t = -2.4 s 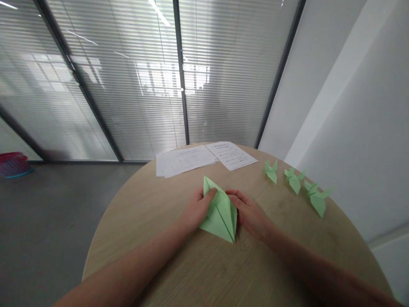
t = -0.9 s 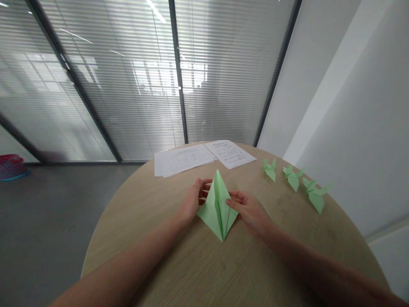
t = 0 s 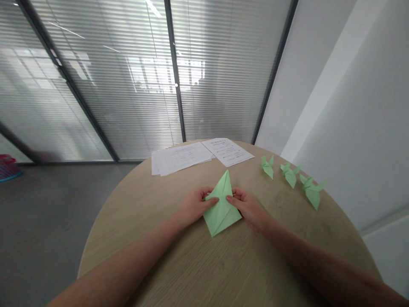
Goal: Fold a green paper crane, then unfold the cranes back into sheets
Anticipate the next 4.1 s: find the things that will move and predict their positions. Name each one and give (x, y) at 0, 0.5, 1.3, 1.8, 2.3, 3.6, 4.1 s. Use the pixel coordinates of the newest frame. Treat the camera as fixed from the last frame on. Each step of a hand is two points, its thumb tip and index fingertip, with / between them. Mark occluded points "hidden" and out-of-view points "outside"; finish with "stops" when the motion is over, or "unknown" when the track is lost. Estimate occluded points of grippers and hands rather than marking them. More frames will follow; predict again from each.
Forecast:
green folded origami paper: (222, 206) (219, 228) (231, 232) (222, 205) (221, 201) (225, 197) (216, 190)
left hand: (219, 198)/(220, 197) (216, 189)/(215, 195) (212, 196)/(213, 194) (215, 192)/(217, 190) (216, 194)/(215, 194) (219, 198)/(222, 187) (217, 194)/(219, 187)
right hand: (225, 197)/(225, 198) (217, 215)/(225, 215) (224, 215)/(224, 216) (226, 198)/(222, 199) (225, 198)/(223, 189) (226, 197)/(226, 195) (228, 200)/(220, 191)

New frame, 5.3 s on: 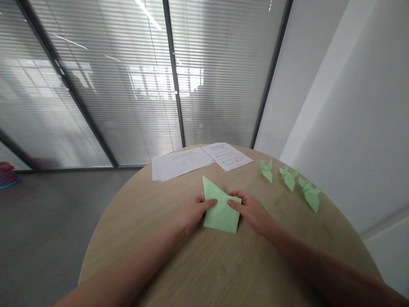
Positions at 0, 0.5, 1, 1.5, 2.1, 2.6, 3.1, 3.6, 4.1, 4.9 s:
green folded origami paper: (221, 208) (219, 207) (219, 206) (210, 199) (206, 195) (205, 194) (206, 194) (206, 194) (207, 195) (219, 211)
left hand: (221, 200)/(220, 205) (221, 200)/(221, 198) (225, 203)/(224, 201) (213, 194)/(213, 195) (208, 188)/(208, 190) (207, 187)/(207, 188) (208, 189)/(209, 192) (208, 188)/(208, 193) (208, 188)/(209, 193) (225, 206)/(224, 207)
right hand: (226, 202)/(226, 199) (225, 204)/(230, 201) (224, 204)/(229, 203) (224, 203)/(223, 209) (225, 205)/(226, 202) (223, 204)/(231, 210) (223, 206)/(226, 220) (221, 212)/(227, 224) (223, 213)/(225, 223) (224, 203)/(229, 210)

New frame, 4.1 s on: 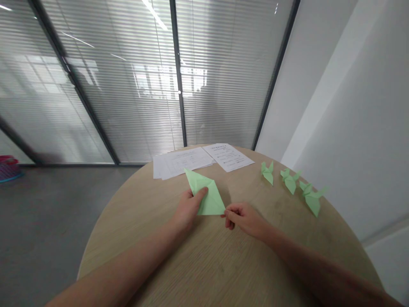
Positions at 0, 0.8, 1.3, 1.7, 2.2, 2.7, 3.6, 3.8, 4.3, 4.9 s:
green folded origami paper: (207, 194) (219, 211) (219, 209) (223, 203) (224, 205) (226, 205) (233, 194) (232, 194) (228, 199) (228, 200)
left hand: (209, 188)/(209, 193) (225, 206)/(224, 207) (221, 201)/(218, 203) (214, 193)/(218, 189) (214, 205)/(224, 209) (219, 211)/(220, 217) (217, 204)/(212, 206) (216, 206)/(214, 201) (218, 204)/(220, 205) (223, 203)/(213, 209)
right hand: (223, 213)/(225, 223) (224, 203)/(229, 210) (223, 204)/(224, 209) (227, 198)/(226, 202) (225, 202)/(225, 201) (225, 203)/(226, 202) (230, 198)/(231, 196) (228, 198)/(229, 195) (225, 202)/(226, 198) (223, 203)/(225, 210)

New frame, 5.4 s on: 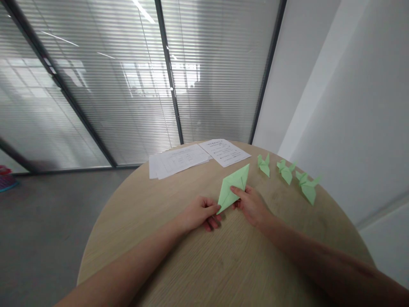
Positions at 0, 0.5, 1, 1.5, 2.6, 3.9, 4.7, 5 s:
green folded origami paper: (233, 188) (237, 184) (236, 186) (235, 186) (231, 191) (223, 200) (220, 200) (217, 201)
left hand: (226, 206)/(219, 219) (217, 200)/(217, 194) (212, 195)/(214, 195) (209, 194)/(210, 195) (221, 201)/(220, 208) (218, 198)/(216, 186) (219, 199)/(218, 200) (211, 203)/(215, 202)
right hand: (229, 188)/(231, 192) (236, 181)/(235, 183) (233, 185)/(234, 184) (232, 185)/(234, 184) (228, 189)/(231, 195) (219, 201)/(220, 203) (222, 201)/(223, 181) (221, 202)/(221, 201)

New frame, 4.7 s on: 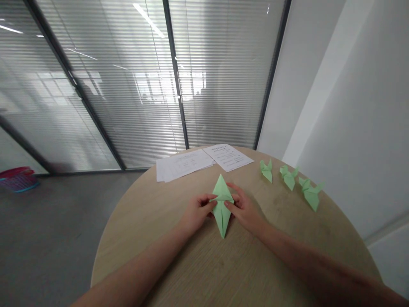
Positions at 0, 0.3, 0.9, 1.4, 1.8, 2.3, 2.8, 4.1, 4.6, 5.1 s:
left hand: (221, 203)/(220, 204) (214, 206)/(217, 206) (217, 205)/(209, 192) (220, 206)/(219, 211) (219, 201)/(218, 213) (217, 199)/(217, 210) (216, 201)/(215, 210) (215, 199)/(214, 208) (213, 200)/(213, 192) (212, 198)/(215, 198)
right hand: (224, 204)/(225, 186) (223, 205)/(223, 204) (224, 201)/(221, 192) (220, 204)/(219, 208) (221, 203)/(220, 210) (224, 200)/(221, 210) (224, 202)/(219, 211) (225, 201)/(222, 210) (227, 198)/(224, 205) (224, 204)/(220, 204)

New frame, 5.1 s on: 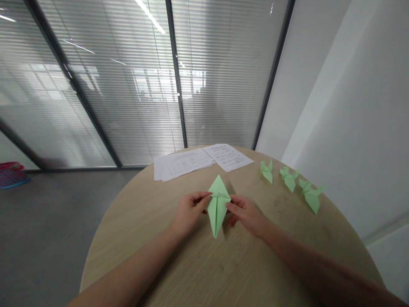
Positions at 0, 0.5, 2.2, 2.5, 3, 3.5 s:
left hand: (211, 198)/(214, 198) (210, 198)/(207, 199) (216, 217)/(217, 189) (216, 216)/(217, 190) (212, 213)/(216, 189) (212, 202)/(216, 192)
right hand: (224, 205)/(219, 204) (227, 201)/(229, 194) unknown

